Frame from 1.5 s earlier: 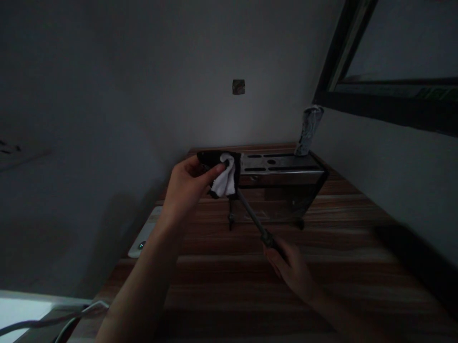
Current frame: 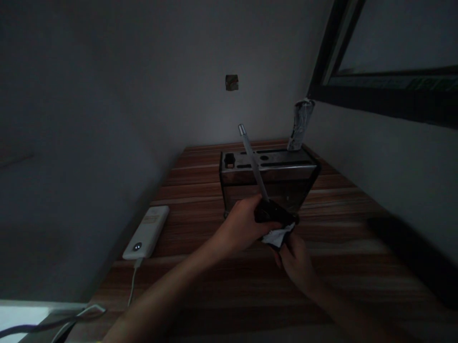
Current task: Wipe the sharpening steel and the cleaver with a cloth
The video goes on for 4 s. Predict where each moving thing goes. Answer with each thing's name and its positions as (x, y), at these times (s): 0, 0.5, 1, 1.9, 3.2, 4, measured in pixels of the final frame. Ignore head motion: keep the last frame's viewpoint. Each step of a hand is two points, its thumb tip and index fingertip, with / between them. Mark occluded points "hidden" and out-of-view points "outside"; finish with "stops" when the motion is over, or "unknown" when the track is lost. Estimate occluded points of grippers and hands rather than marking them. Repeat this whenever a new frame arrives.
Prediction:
sharpening steel with black handle: (264, 193) (259, 191) (250, 214) (250, 213) (260, 192) (245, 215)
black and white cloth: (276, 224) (271, 218) (225, 181) (224, 179) (269, 221) (200, 169)
left hand: (281, 226)/(275, 212) (275, 215)/(269, 205) (231, 175)/(224, 167) (228, 173)/(223, 166) (274, 219)/(268, 209) (202, 159)/(198, 152)
right hand: (273, 235)/(276, 250) (270, 236)/(269, 246) (261, 244)/(260, 249) (261, 245)/(260, 249) (270, 235)/(270, 247) (258, 246)/(257, 251)

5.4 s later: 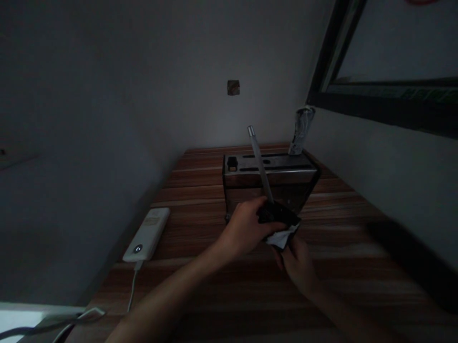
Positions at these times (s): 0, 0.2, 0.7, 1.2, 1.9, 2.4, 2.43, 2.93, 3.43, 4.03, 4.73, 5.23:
sharpening steel with black handle: (270, 197) (264, 195) (256, 217) (244, 216) (250, 213) (335, 130) (339, 119) (351, 68) (319, 87) (317, 100) (272, 132) (266, 164)
black and white cloth: (280, 225) (275, 222) (239, 190) (198, 168) (156, 151) (167, 155) (170, 158) (230, 211) (257, 252) (255, 249) (264, 260) (268, 265)
left hand: (283, 225)/(277, 216) (281, 220)/(275, 209) (246, 185)/(239, 174) (198, 157)/(193, 151) (155, 142)/(153, 133) (162, 144)/(163, 139) (167, 146)/(168, 140) (236, 202)/(234, 192) (260, 248)/(270, 234) (256, 245)/(267, 229) (263, 255)/(277, 242) (265, 264)/(286, 249)
right hand: (275, 236)/(276, 252) (274, 236)/(272, 249) (264, 245)/(261, 250) (260, 249)/(258, 253) (270, 242)/(266, 239) (398, 180)/(386, 161) (416, 169)/(402, 149) outside outside/(449, 7) (400, 10)/(384, 25) (280, 90)/(285, 93) (270, 143)/(273, 144)

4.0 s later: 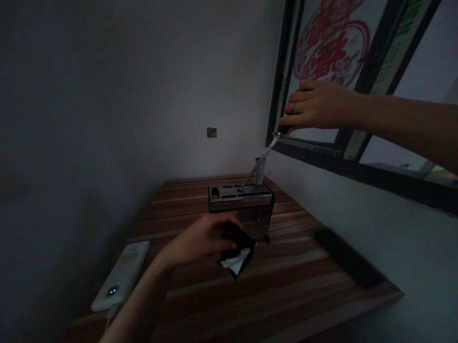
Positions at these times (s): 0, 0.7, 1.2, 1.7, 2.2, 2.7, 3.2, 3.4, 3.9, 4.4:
sharpening steel with black handle: (264, 155) (242, 171) (241, 192) stops
black and white cloth: (237, 251) (243, 258) (246, 260) (248, 261) (247, 259) (245, 259) (243, 252) (243, 255) (251, 261) (245, 263)
left hand: (237, 247)/(244, 235) (242, 255)/(250, 244) (244, 260)/(256, 247) (246, 261)/(258, 249) (244, 258)/(255, 246) (242, 256)/(252, 244) (236, 247)/(245, 242) (237, 246)/(244, 237) (243, 252)/(248, 246) (232, 244)/(235, 241)
right hand: (286, 128)/(285, 128) (244, 149)/(247, 150) (242, 177)/(244, 178) (242, 183)/(242, 182) (241, 183)/(242, 183) (241, 182)/(242, 183) (238, 186)/(236, 178) (253, 217)/(248, 212) (265, 233)/(240, 236) (246, 253)/(240, 250)

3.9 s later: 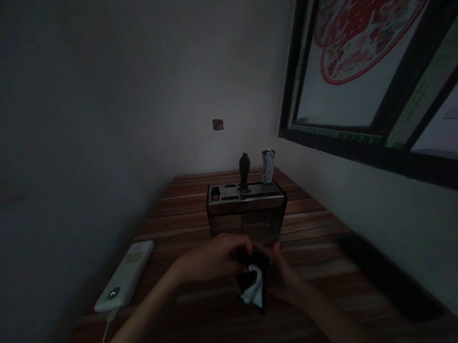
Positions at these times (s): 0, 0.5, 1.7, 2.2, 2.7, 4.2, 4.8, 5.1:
black and white cloth: (254, 278) (249, 275) (240, 281) (239, 282) (241, 281) (302, 289) (329, 270) (365, 249)
cleaver with patterned silver handle: (267, 180) (267, 180) hidden hidden hidden (300, 238) (284, 254) (285, 258)
left hand: (245, 267)/(251, 260) (231, 257)/(236, 252) unknown
right hand: (273, 244)/(244, 245) (250, 265)/(245, 259) (246, 267)/(246, 260) (244, 267)/(243, 261) (244, 264)/(244, 259) (310, 283)/(302, 261) (331, 243)/(324, 237) (383, 248)/(390, 234)

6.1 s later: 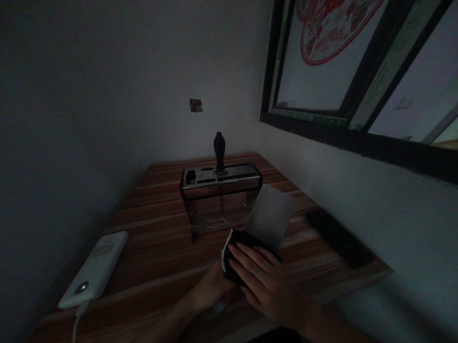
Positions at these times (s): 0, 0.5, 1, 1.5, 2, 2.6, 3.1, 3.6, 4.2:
black and white cloth: (248, 255) (242, 254) (231, 242) (230, 242) (227, 242) (230, 236) (241, 195) (243, 181) (233, 233)
cleaver with patterned silver handle: (263, 229) (256, 225) (240, 214) (239, 214) (237, 214) (238, 211) (232, 224) (233, 220) (240, 208)
left hand: (245, 280)/(237, 286) (239, 270)/(237, 266) (230, 253)/(228, 253) (232, 254)/(226, 255) (226, 252)/(227, 241) (226, 254)/(228, 243) (228, 247)/(225, 257) (227, 248)/(223, 257) (227, 252)/(230, 251)
right hand: (244, 283)/(229, 262) (238, 280)/(222, 261) (228, 265)/(212, 251) (227, 266)/(211, 251) (225, 265)/(209, 252) (227, 257)/(212, 241) (233, 217)/(224, 197) (237, 200)/(226, 181) (231, 253)/(217, 240)

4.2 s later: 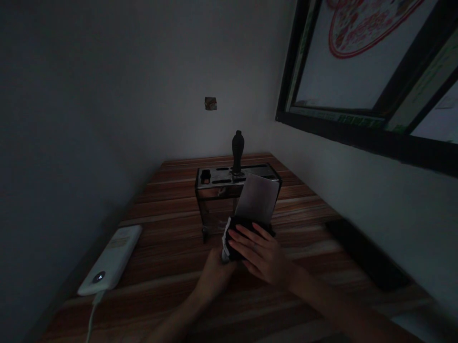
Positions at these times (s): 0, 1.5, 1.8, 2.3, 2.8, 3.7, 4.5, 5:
black and white cloth: (246, 238) (243, 230) (252, 202) (254, 184) (244, 229) (237, 252) (249, 208) (253, 183)
cleaver with patterned silver handle: (253, 212) hidden (239, 228) (241, 224) (250, 204) (245, 218) (238, 232) (240, 223)
right hand: (243, 260)/(229, 244) (239, 250)/(224, 235) (245, 221)/(232, 206) (249, 202)/(236, 183) (242, 248)/(226, 233) (234, 275)/(218, 258) (244, 226)/(230, 211) (247, 201)/(233, 183)

